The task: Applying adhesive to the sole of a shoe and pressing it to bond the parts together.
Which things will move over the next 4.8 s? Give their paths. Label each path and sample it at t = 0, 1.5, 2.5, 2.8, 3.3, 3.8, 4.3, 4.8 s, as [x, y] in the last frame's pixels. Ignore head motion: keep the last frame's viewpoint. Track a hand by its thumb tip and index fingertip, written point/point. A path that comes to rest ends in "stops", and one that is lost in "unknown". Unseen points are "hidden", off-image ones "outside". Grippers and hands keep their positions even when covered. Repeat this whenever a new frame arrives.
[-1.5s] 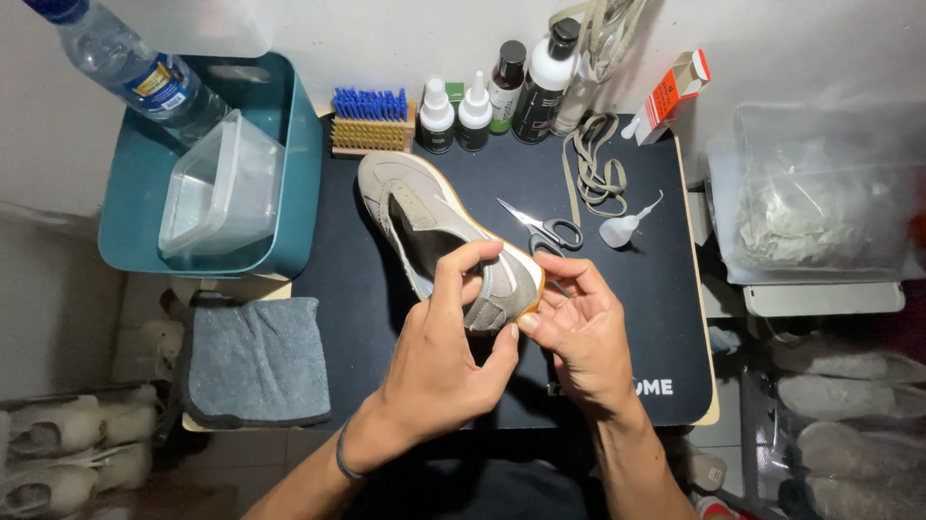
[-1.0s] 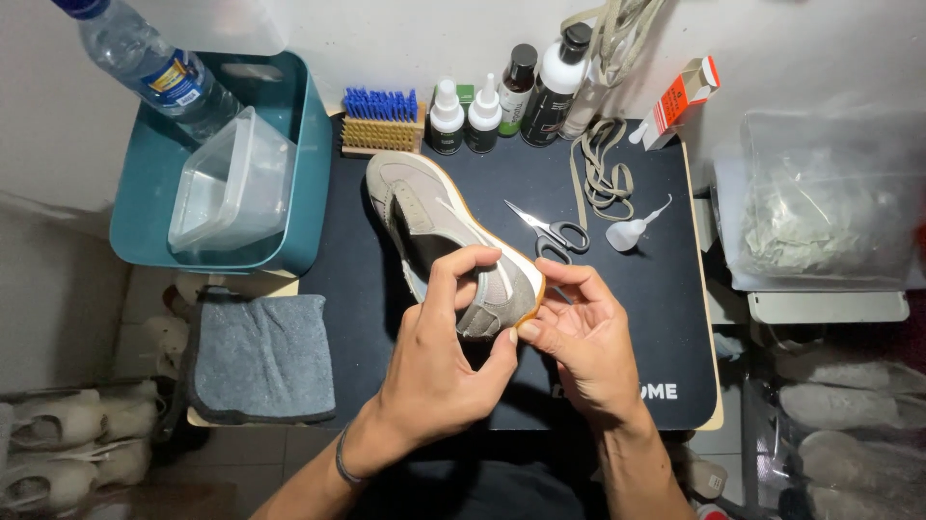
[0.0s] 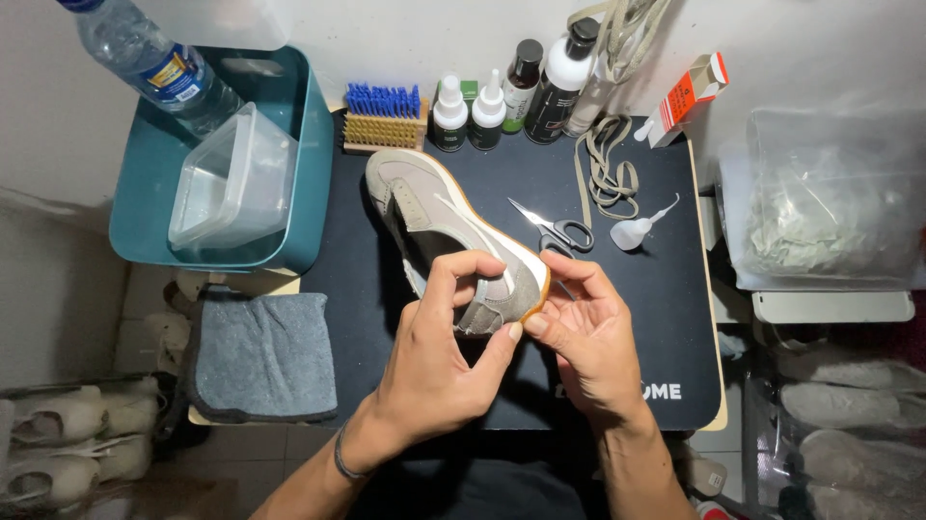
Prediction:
left hand: [512, 325]/[498, 274] [513, 325]/[499, 275] [522, 319]/[511, 268] [523, 318]/[513, 271] [525, 321]/[518, 273] [530, 321]/[523, 272] [538, 319]/[534, 254] [540, 312]/[551, 269]
right hand: [530, 321]/[545, 258] [530, 321]/[547, 260] [535, 316]/[550, 261] [538, 313]/[549, 256] [540, 314]/[550, 258] [543, 311]/[554, 255] [548, 303]/[555, 255] [553, 302]/[560, 253]

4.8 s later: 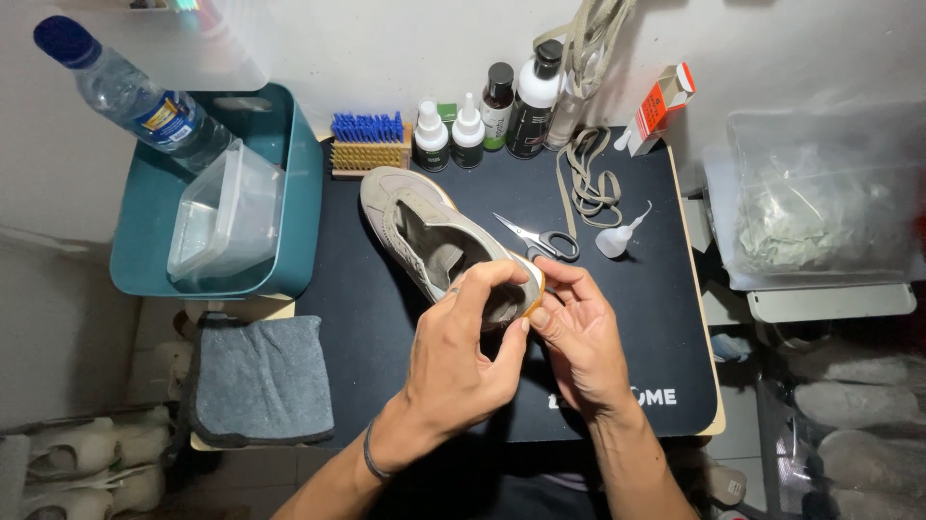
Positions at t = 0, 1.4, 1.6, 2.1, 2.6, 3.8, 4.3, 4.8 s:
grey sneaker with orange sole: [441, 243] [477, 217] [459, 189] [440, 193] [444, 206] [459, 199] [483, 199] [447, 188]
left hand: [515, 322]/[521, 280] [453, 137]/[462, 89] [411, 96]/[443, 55] [385, 66]/outside [402, 69]/[426, 37] outside outside [438, 10]/[492, 111]
right hand: [533, 312]/[540, 264] [563, 154]/[550, 87] [567, 83]/[525, 42] [518, 25]/[461, 25] [507, 37]/[446, 54] [532, 15]/[454, 51] [585, 11]/[495, 30] outside/[503, 18]

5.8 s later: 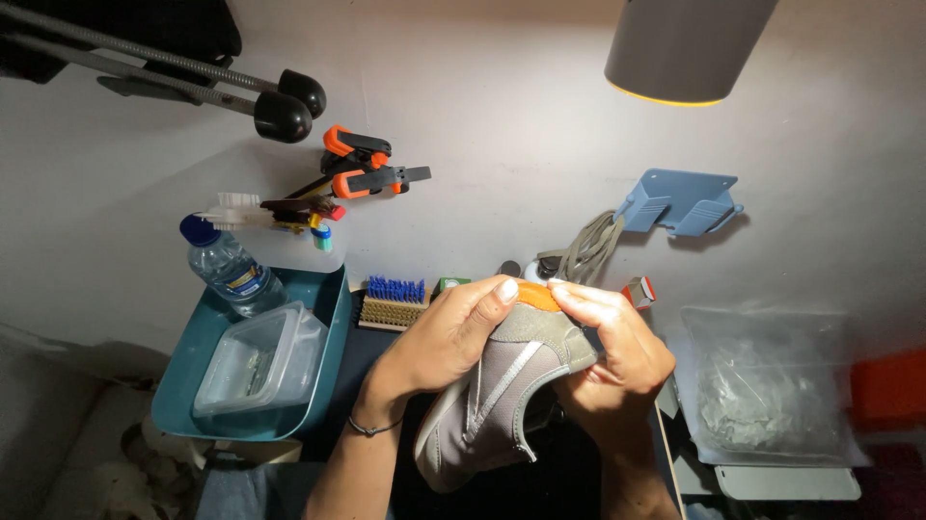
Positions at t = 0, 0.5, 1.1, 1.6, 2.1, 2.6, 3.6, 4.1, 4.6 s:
left hand: [513, 287]/[544, 314] [510, 280]/[508, 326] [507, 279]/[542, 281] [515, 286]/[541, 277] [515, 285]/[541, 283] [507, 278]/[542, 283] [505, 263]/[548, 278] [503, 269]/[544, 288] [496, 262]/[551, 282]
right hand: [539, 338]/[556, 295] [521, 313]/[551, 296] [524, 317]/[548, 303] [529, 317]/[551, 306] [525, 317]/[544, 308] [529, 317]/[551, 306] [515, 312]/[539, 306] [534, 326]/[532, 307] [544, 314]/[509, 305]

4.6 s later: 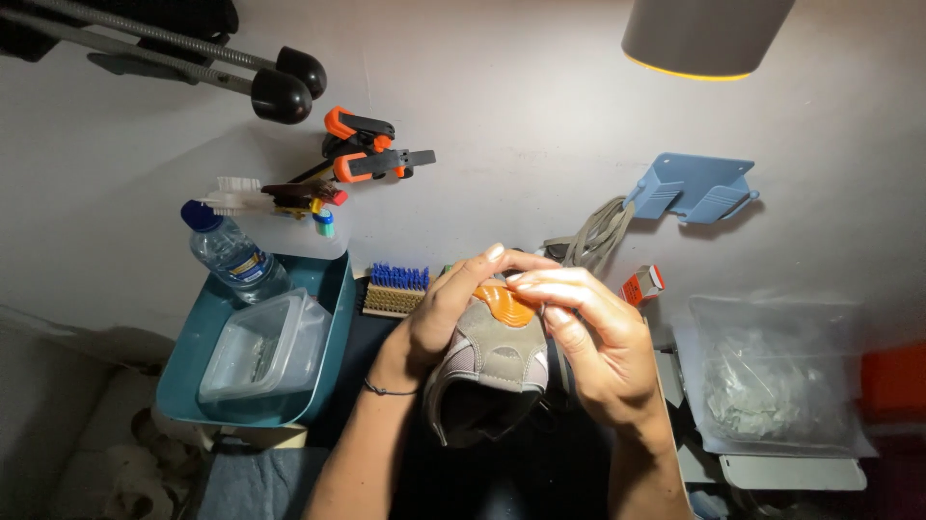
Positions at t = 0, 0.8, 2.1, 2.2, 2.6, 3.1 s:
grey sneaker with orange sole: [489, 367] [492, 390] [486, 392] [484, 392] [503, 389] [504, 381]
left hand: [502, 251]/[558, 272] [528, 229]/[535, 293] [499, 231]/[541, 284] [496, 231]/[541, 284] [471, 218]/[543, 273] [475, 277]/[506, 268]
right hand: [551, 305]/[515, 296] [544, 304]/[524, 294] [547, 292]/[516, 274] [551, 296]/[519, 273] [562, 299]/[515, 273] [562, 285]/[530, 268]

